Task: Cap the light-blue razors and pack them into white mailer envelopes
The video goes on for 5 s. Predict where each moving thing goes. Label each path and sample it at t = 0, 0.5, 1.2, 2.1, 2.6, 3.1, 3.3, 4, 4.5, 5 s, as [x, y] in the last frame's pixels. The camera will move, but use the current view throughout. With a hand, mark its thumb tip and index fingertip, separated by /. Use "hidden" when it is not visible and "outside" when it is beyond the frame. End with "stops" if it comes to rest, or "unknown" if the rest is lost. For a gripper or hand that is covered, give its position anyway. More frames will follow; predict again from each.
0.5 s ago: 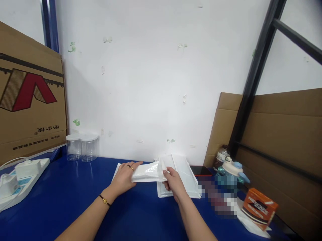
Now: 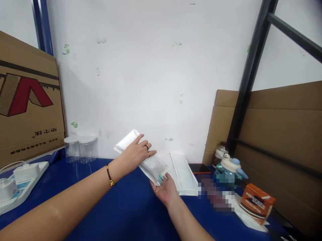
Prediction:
white mailer envelope: [142, 157] [134, 153] [130, 167] [118, 157] [122, 160] [92, 165] [125, 165] [135, 166] stops
bunch of light-blue razors: hidden [156, 178] hidden [145, 195] [144, 200] [145, 200] [144, 202] [146, 199] [144, 204] [141, 212]
left hand: [144, 154]/[156, 153] [136, 151]/[150, 147] [122, 175]/[132, 159] [119, 159]/[129, 151] [126, 156]/[133, 156] [96, 170]/[106, 159] [123, 172]/[127, 159] [149, 185]/[149, 174] [146, 215]/[150, 196] [137, 196]/[138, 196]

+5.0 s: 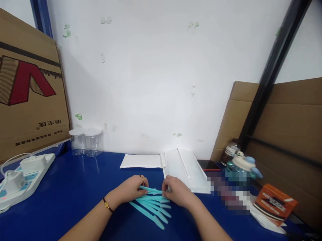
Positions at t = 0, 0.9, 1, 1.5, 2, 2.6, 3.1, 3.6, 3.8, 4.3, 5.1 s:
light-blue razor: [152, 191] [149, 177] [149, 177] hidden hidden hidden hidden hidden hidden hidden hidden
light-blue razor: hidden [147, 188] [148, 185] [146, 172] [146, 172] [146, 172] hidden hidden hidden hidden hidden
light-blue razor: hidden hidden hidden [147, 192] [146, 178] hidden hidden hidden hidden hidden hidden
light-blue razor: hidden hidden hidden hidden hidden [153, 191] [150, 181] [146, 177] hidden hidden hidden
light-blue razor: hidden hidden hidden hidden hidden hidden [152, 198] [152, 198] [153, 197] [147, 178] hidden
light-blue razor: hidden hidden hidden hidden hidden hidden hidden hidden hidden [154, 202] [150, 185]
left hand: [147, 191]/[148, 191] [144, 188]/[143, 187] [144, 186]/[143, 186] [147, 188]/[146, 182] [142, 181]/[141, 180] [149, 189]/[150, 190] [147, 180]/[147, 182] [144, 180]/[145, 176] [149, 190]/[149, 188] [143, 181]/[142, 182] [145, 184]/[144, 185]
right hand: [165, 193]/[164, 192] [153, 190]/[155, 189] [155, 186]/[157, 186] [158, 193]/[160, 189] [163, 183]/[164, 183] [165, 193]/[165, 192] [159, 184]/[161, 184] [164, 191]/[165, 190] [165, 203]/[166, 199] [164, 180]/[165, 182] [162, 188]/[163, 189]

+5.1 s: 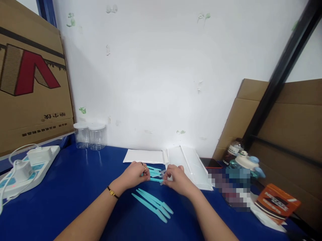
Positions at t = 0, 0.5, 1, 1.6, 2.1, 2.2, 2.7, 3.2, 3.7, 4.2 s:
light-blue razor: [156, 200] [156, 200] [155, 184] [149, 177] hidden hidden hidden hidden hidden hidden
light-blue razor: [153, 204] [153, 204] [153, 204] [153, 204] [153, 184] [150, 178] hidden hidden hidden hidden
light-blue razor: [150, 207] [150, 207] [150, 207] [150, 207] [150, 207] [150, 207] [151, 207] [151, 186] [146, 196] [146, 196]
left hand: [148, 178]/[148, 180] [149, 182]/[149, 178] [149, 183]/[149, 183] [147, 183]/[147, 178] [147, 185]/[146, 183] [145, 180]/[143, 179] [148, 209]/[149, 200] [147, 190]/[144, 189] [148, 178]/[149, 175] [147, 176]/[148, 176]
right hand: [165, 183]/[166, 183] [168, 174]/[167, 174] [166, 188]/[168, 190] [166, 181]/[168, 183] [166, 187]/[167, 188] [168, 180]/[168, 182] [167, 181]/[167, 184] [166, 185]/[167, 189] [171, 179]/[166, 180] [169, 189]/[167, 188]

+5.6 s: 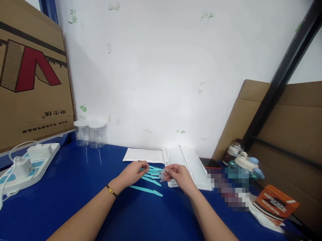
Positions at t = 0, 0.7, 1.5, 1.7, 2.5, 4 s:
light-blue razor: [151, 181] [150, 190] [151, 177] [151, 175] [152, 176] [147, 191]
left hand: [148, 169]/[147, 172] [145, 193]/[146, 186] [146, 176]/[144, 180] [145, 174]/[144, 178] [146, 175]/[145, 178] [144, 181]/[145, 178]
right hand: [165, 168]/[164, 170] [164, 194]/[163, 194] [167, 173]/[165, 172] [166, 173]/[166, 173] [163, 174]/[165, 176] [167, 180]/[165, 182]

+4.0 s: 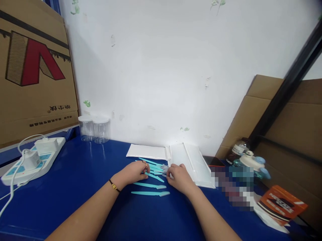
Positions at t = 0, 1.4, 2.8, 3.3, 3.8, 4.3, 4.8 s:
light-blue razor: [152, 175] [154, 181] [152, 183] [152, 183] [152, 183] hidden hidden
left hand: [147, 176]/[148, 174] [149, 177]/[149, 180] [151, 172]/[149, 176] [147, 169]/[147, 168] [147, 168]/[146, 170] [147, 169]/[146, 171] [150, 171]/[149, 175]

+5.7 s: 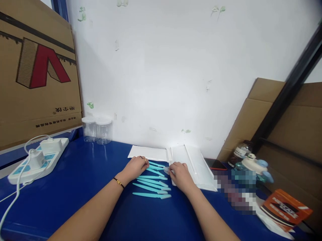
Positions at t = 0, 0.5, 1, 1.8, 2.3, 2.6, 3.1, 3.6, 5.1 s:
light-blue razor: [154, 165] [155, 165] [155, 165] [156, 165] [156, 173] [153, 177] hidden hidden hidden
light-blue razor: hidden hidden hidden hidden hidden [153, 170] [153, 173] [153, 172] [153, 177]
left hand: [148, 165]/[147, 169] [150, 163]/[148, 167] [150, 163]/[149, 166] [149, 162]/[149, 166] [152, 172]/[150, 176] [150, 172]/[152, 170] [147, 171]/[148, 172] stops
right hand: [171, 170]/[170, 172] [172, 169]/[169, 166] [173, 165]/[172, 166] [173, 163]/[173, 168] [169, 168]/[168, 172] [168, 171]/[167, 173] [170, 176]/[169, 176] [170, 175]/[167, 177] [166, 170]/[167, 173]

